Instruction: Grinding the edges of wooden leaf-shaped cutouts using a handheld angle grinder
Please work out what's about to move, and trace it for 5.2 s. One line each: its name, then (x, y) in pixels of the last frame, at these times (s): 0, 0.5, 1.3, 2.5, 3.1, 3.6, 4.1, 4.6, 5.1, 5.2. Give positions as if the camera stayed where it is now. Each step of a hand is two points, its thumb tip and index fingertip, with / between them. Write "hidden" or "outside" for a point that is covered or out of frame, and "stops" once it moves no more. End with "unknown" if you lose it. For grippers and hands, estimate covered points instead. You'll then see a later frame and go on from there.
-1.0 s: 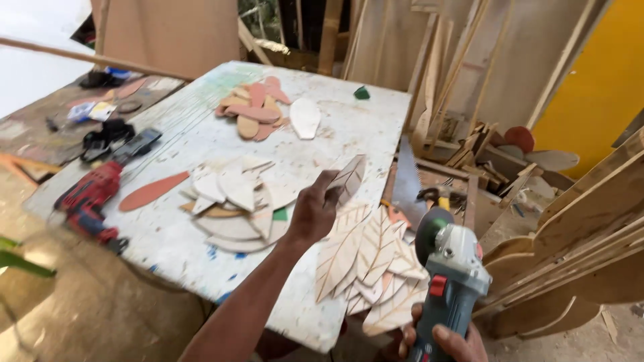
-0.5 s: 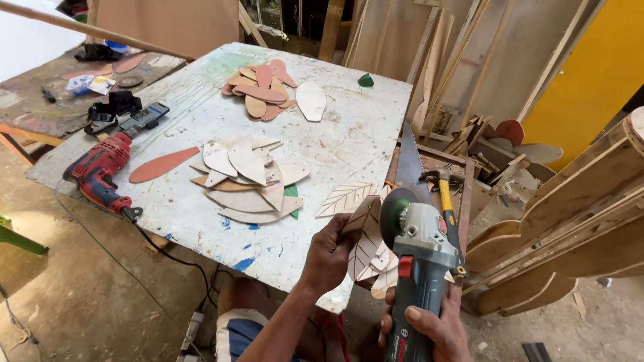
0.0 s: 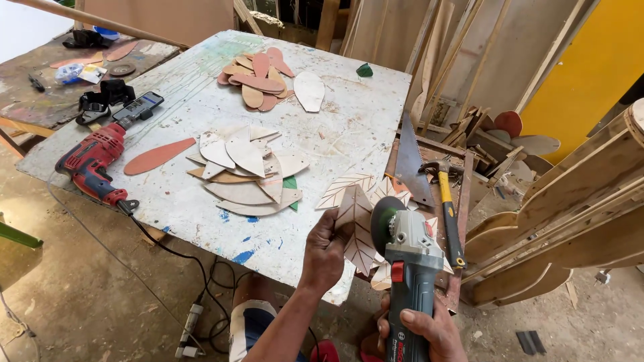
blue and silver angle grinder: (412, 269) (414, 289) (404, 281) (404, 279) (434, 302) (430, 303) (421, 296) (416, 273) (405, 277) (406, 279)
wooden leaf cutout with carved veins: (356, 228) (332, 212) (336, 226) (346, 235) (319, 221) (301, 235) (302, 198) (345, 238) (350, 245) (350, 242)
left hand: (348, 230)/(354, 214) (322, 210)/(318, 205) (327, 228)/(326, 225) (341, 236)/(336, 238) (307, 217)/(301, 214) (286, 243)/(274, 243) (298, 207)/(285, 196) (338, 259)/(341, 237) (349, 263)/(351, 248) (353, 258)/(352, 243)
right hand: (404, 312)/(395, 293) (409, 324)/(390, 321) (401, 324)/(381, 318) (404, 319)/(388, 302) (430, 335)/(411, 331) (425, 338)/(404, 334) (416, 333)/(398, 324) (409, 315)/(392, 297) (400, 318)/(385, 289) (403, 321)/(382, 311)

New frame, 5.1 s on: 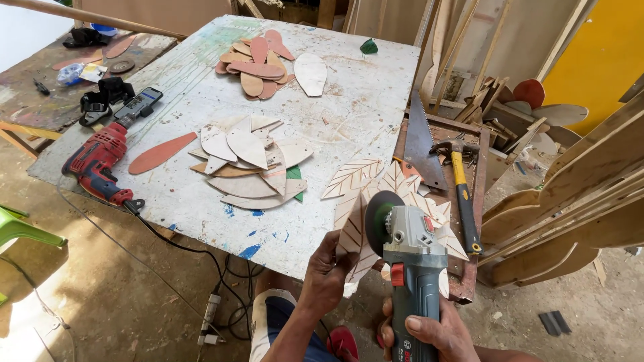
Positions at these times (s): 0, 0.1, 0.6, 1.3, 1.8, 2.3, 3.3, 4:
blue and silver angle grinder: (414, 269) (415, 271) (423, 283) (450, 287) (437, 289) (429, 287) (433, 280) (433, 292)
wooden leaf cutout with carved veins: (355, 237) (355, 235) (342, 208) (342, 231) (369, 253) (364, 267) (371, 268) (372, 271)
left hand: (355, 256)/(357, 240) (358, 251)/(356, 236) (354, 225)/(337, 210) (323, 214)/(355, 225) (358, 242)/(377, 254) (352, 256)/(367, 279) (363, 264)/(364, 260) (365, 267)/(365, 260)
right hand: (409, 314)/(393, 282) (412, 317)/(391, 305) (423, 327)/(404, 309) (442, 330)/(423, 318) (425, 334)/(418, 301) (417, 328)/(416, 299) (424, 323)/(413, 297) (428, 335)/(417, 304)

